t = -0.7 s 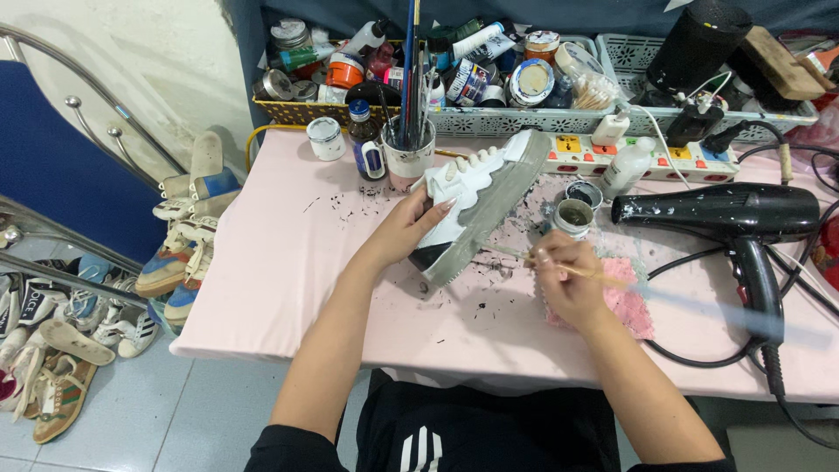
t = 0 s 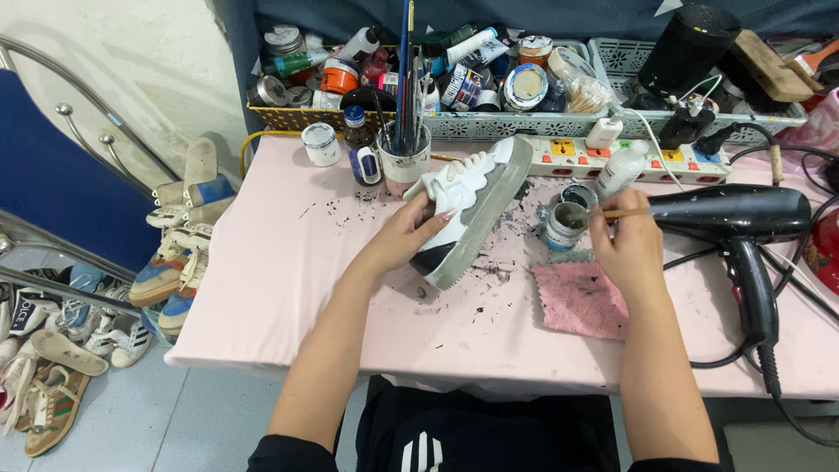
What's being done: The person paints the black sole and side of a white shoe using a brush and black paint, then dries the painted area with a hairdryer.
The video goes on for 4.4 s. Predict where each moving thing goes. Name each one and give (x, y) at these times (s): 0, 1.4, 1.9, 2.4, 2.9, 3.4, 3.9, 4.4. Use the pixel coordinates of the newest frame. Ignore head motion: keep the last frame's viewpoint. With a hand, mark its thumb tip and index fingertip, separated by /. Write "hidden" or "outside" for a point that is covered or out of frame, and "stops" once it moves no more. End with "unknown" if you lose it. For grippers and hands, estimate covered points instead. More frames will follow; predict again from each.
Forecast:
long paintbrush with blue and tan handle: (662, 210) (629, 246) (594, 302) (590, 320) (596, 324) (598, 314) (632, 312) (596, 339)
left hand: (450, 216)/(453, 190) (454, 224)/(453, 196) (452, 223)/(452, 192) (452, 223)/(452, 201) (454, 222)/(452, 194) (455, 223)/(452, 193) (448, 238)/(450, 200) (445, 240)/(447, 203)
right hand: (594, 210)/(607, 212) (535, 239)/(549, 241) (500, 282)/(517, 282) (502, 293)/(519, 296) (509, 294)/(518, 300) (506, 284)/(517, 293) (558, 255)/(569, 264) (525, 268)/(539, 283)

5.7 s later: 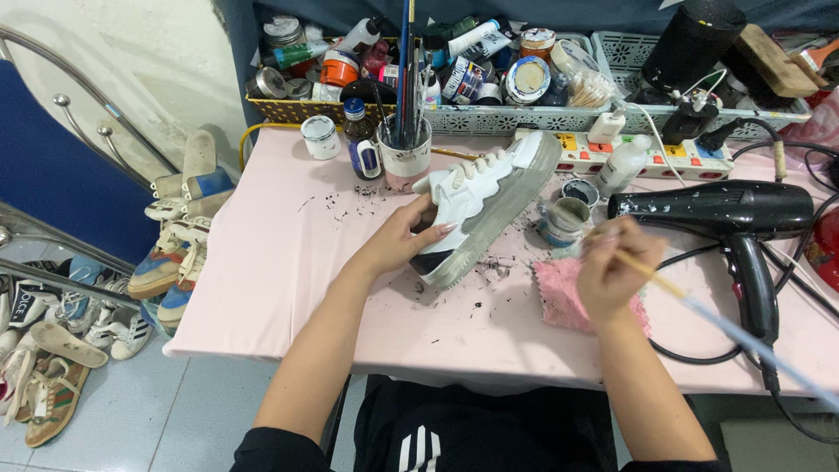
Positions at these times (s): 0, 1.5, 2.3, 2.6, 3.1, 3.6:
long paintbrush with blue and tan handle: (682, 295) (673, 256) (619, 288) (605, 342) (597, 358) (616, 347)
right hand: (601, 232)/(614, 241) (583, 233)/(596, 238) (523, 271)/(535, 275) (520, 282)/(534, 295) (517, 295)/(529, 308) (527, 297)/(540, 301)

